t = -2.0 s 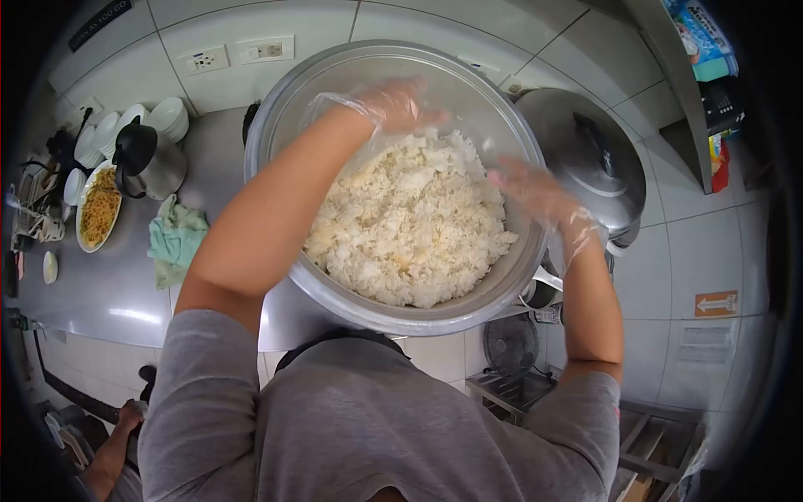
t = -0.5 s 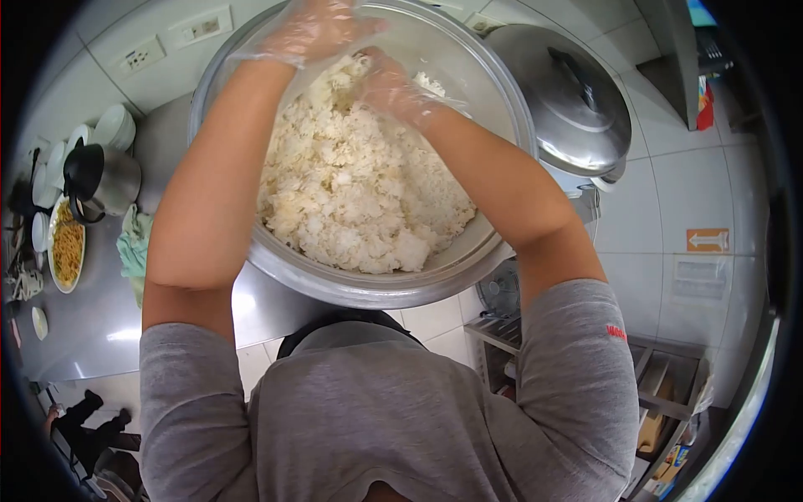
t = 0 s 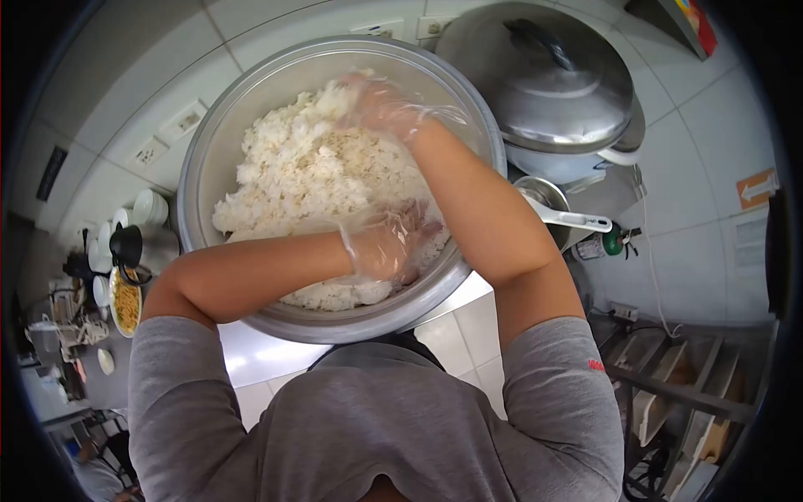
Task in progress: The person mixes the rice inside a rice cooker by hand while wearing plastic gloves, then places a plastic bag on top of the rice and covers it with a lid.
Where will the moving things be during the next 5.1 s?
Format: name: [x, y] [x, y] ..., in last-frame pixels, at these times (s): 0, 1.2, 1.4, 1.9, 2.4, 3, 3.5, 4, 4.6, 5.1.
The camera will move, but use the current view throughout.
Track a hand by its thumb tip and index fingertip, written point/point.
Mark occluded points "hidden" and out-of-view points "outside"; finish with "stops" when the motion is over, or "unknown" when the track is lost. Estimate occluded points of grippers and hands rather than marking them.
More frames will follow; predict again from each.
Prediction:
cooked white rice: [324, 188] [328, 198] [323, 219] [316, 232] [324, 230] [314, 195] [329, 223] [292, 209] [334, 210] [353, 207]
left hand: [410, 262]/[431, 216] [363, 244]/[376, 205] [345, 208]/[360, 164] [280, 103]/[255, 94] [279, 121]/[276, 98] [362, 204]/[378, 195] [287, 129]/[262, 100] [272, 104]/[258, 69] [266, 168]/[233, 166] [358, 198]/[349, 183]
right hand: [343, 118]/[344, 76] [363, 142]/[368, 130] [347, 170]/[340, 149] [286, 153]/[290, 111] [282, 138]/[315, 100] [321, 105]/[342, 76] [314, 170]/[336, 154] [274, 270]/[258, 239] [351, 154]/[335, 103] [315, 141]/[293, 93]

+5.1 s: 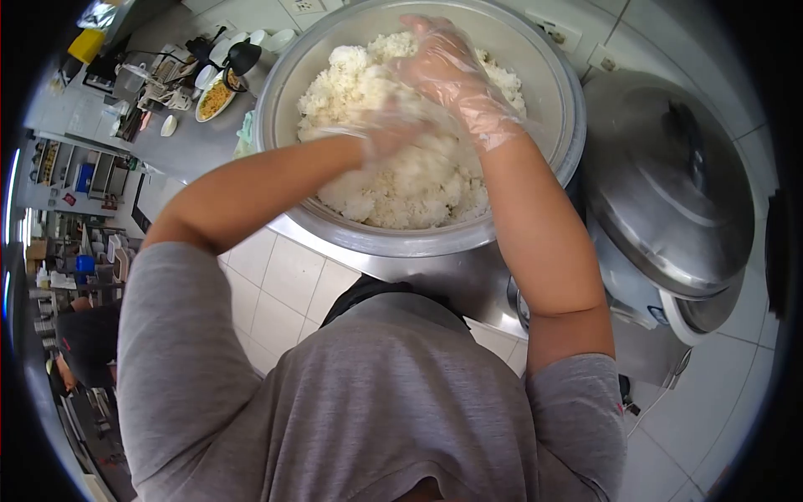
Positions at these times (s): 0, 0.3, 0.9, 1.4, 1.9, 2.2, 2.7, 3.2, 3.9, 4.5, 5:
cooked white rice: [401, 138] [394, 137] [400, 134] [395, 128] [355, 113] [389, 108] [367, 98] [398, 112] [388, 81] [391, 106] [414, 107]
left hand: [418, 138]/[425, 125] [417, 91]/[414, 82] [367, 115]/[352, 128] [453, 142]/[469, 108] [379, 41]/[373, 50] [408, 71]/[428, 52] [390, 38]/[392, 36] [385, 36]/[385, 33] [355, 29]/[362, 1] [366, 137]/[357, 143] [379, 169]/[410, 151]
right hand: [394, 59]/[408, 16] [426, 43]/[442, 7] [428, 24]/outside [442, 39]/[451, 12] [366, 217]/[335, 169] [347, 202]/[341, 149] [325, 143]/[320, 124] [421, 78]/[416, 41] [362, 156]/[345, 133] [414, 51]/[419, 41] [403, 53]/[426, 3]

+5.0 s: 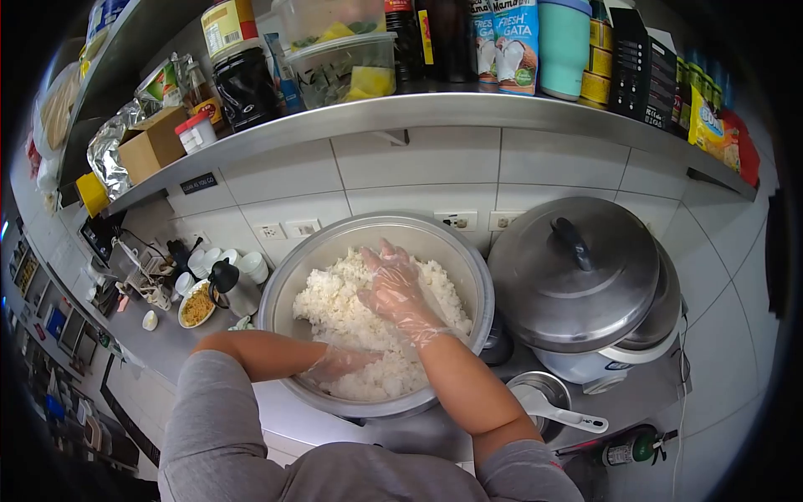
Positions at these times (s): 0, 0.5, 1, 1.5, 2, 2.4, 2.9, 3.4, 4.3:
cooked white rice: [374, 320] [376, 328] [367, 320] [360, 330] [370, 331] [378, 330] [357, 326] [318, 306] [341, 318]
left hand: [356, 372]/[377, 353] [363, 293]/[387, 312] [421, 361]/[442, 333] [386, 292]/[380, 267] [379, 280]/[362, 283] [356, 271]/[355, 276] [352, 262]/[337, 232] [330, 248]/[324, 220] [326, 232]/[326, 231]
right hand: [363, 287]/[369, 246] [390, 272]/[404, 241] [407, 262]/[421, 244] [375, 289]/[376, 267] [377, 273]/[396, 265] [387, 275]/[407, 243] [375, 386]/[398, 343] [339, 387]/[348, 363] [337, 275]/[354, 255]

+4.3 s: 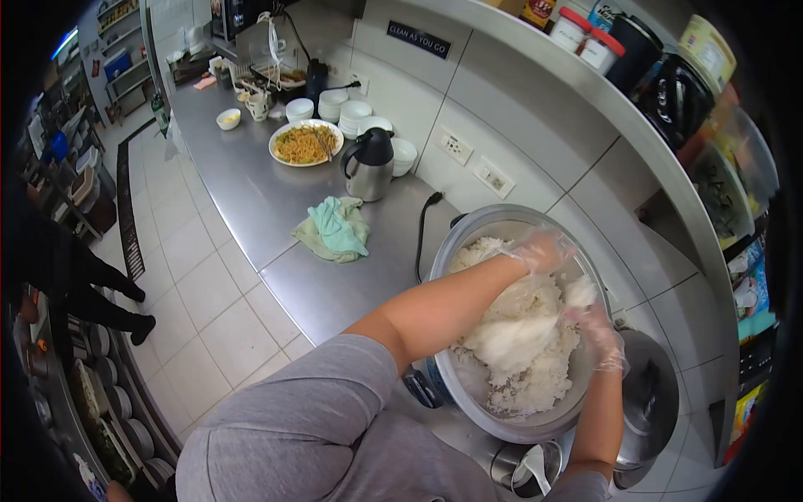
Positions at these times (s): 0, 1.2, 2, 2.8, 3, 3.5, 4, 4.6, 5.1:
cooked white rice: [517, 324] [514, 323] [514, 332] [520, 338] [511, 335] [512, 330] [506, 338] [516, 330] [508, 335]
left hand: [575, 250]/[556, 232] [557, 263]/[558, 236] [536, 318]/[545, 294] [534, 348]/[522, 328] [503, 316]/[504, 304] [554, 266]/[526, 256] [527, 253]/[537, 240] [517, 255]/[520, 244] [524, 312]/[532, 303]
right hand: [568, 303]/[570, 283] [518, 361]/[512, 327] [541, 316]/[561, 288] [566, 294]/[573, 278] [565, 312]/[579, 283] [508, 338]/[513, 304] [547, 284]/[562, 280] [472, 335]/[474, 304] [531, 321]/[536, 316]

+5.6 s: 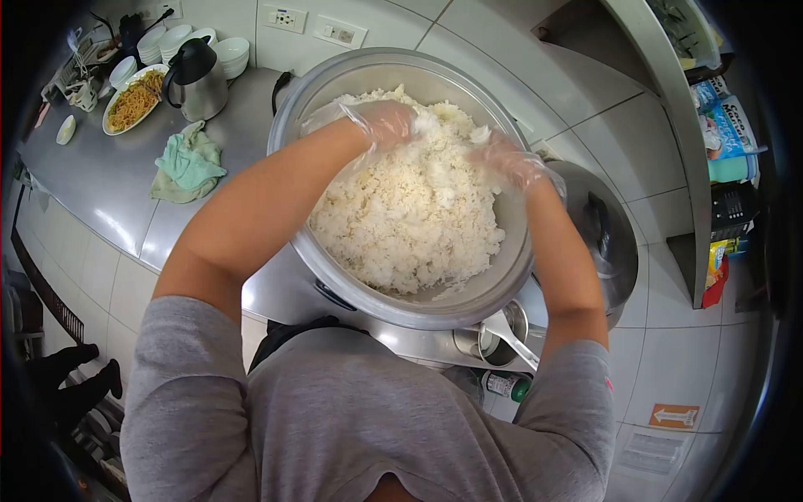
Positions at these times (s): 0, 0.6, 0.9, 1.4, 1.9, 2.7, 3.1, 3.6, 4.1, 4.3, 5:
cooked white rice: [408, 195] [400, 199] [399, 202] [393, 201] [390, 205] [406, 201] [397, 191] [408, 195] [422, 211] [422, 206] [410, 202]
left hand: [425, 136]/[408, 123] [380, 100]/[396, 90] [378, 130]/[394, 126] [392, 91]/[404, 78] [376, 94]/[387, 85] [387, 90]/[397, 75] [374, 89]/[383, 73] [397, 95]/[362, 95] [458, 205]/[450, 174] [426, 228]/[448, 199] [396, 107]/[380, 96]
right hand: [463, 145]/[482, 140] [390, 200]/[379, 171] [419, 162]/[433, 142] [385, 117]/[389, 114] [381, 183]/[378, 164] [453, 145]/[462, 137] [350, 201]/[348, 163] [464, 162]/[480, 138] [484, 155]/[494, 123] [479, 159]/[480, 136] [494, 152]/[499, 132]

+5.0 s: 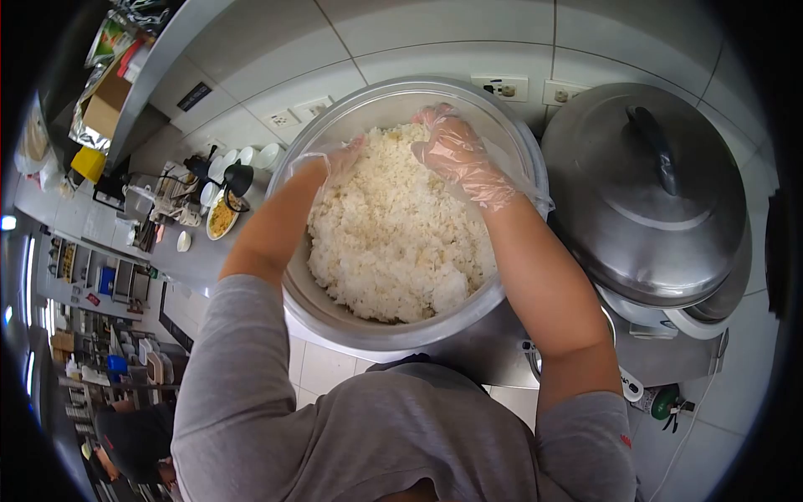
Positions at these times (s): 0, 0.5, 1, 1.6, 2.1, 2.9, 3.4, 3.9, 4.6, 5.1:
cooked white rice: [399, 226] [401, 229] [396, 231] [393, 228] [372, 230] [388, 246] [384, 247] [366, 228] [379, 235] [393, 236]
left hand: [362, 147]/[357, 143] [404, 174]/[398, 172] [371, 245]/[391, 218] [337, 160]/[331, 127] [323, 152]/[329, 135] [397, 194]/[403, 196] [406, 237]/[418, 195] [348, 157]/[341, 141] [338, 167]/[343, 158] [366, 211]/[373, 191]
right hand: [420, 141]/[420, 116] [426, 144]/[425, 120] [433, 151]/[435, 130] [385, 127]/[410, 122] [357, 266]/[346, 245] [398, 184]/[417, 132] [414, 148]/[415, 116] [330, 293]/[322, 272] [361, 185]/[361, 169] [393, 162]/[394, 110]

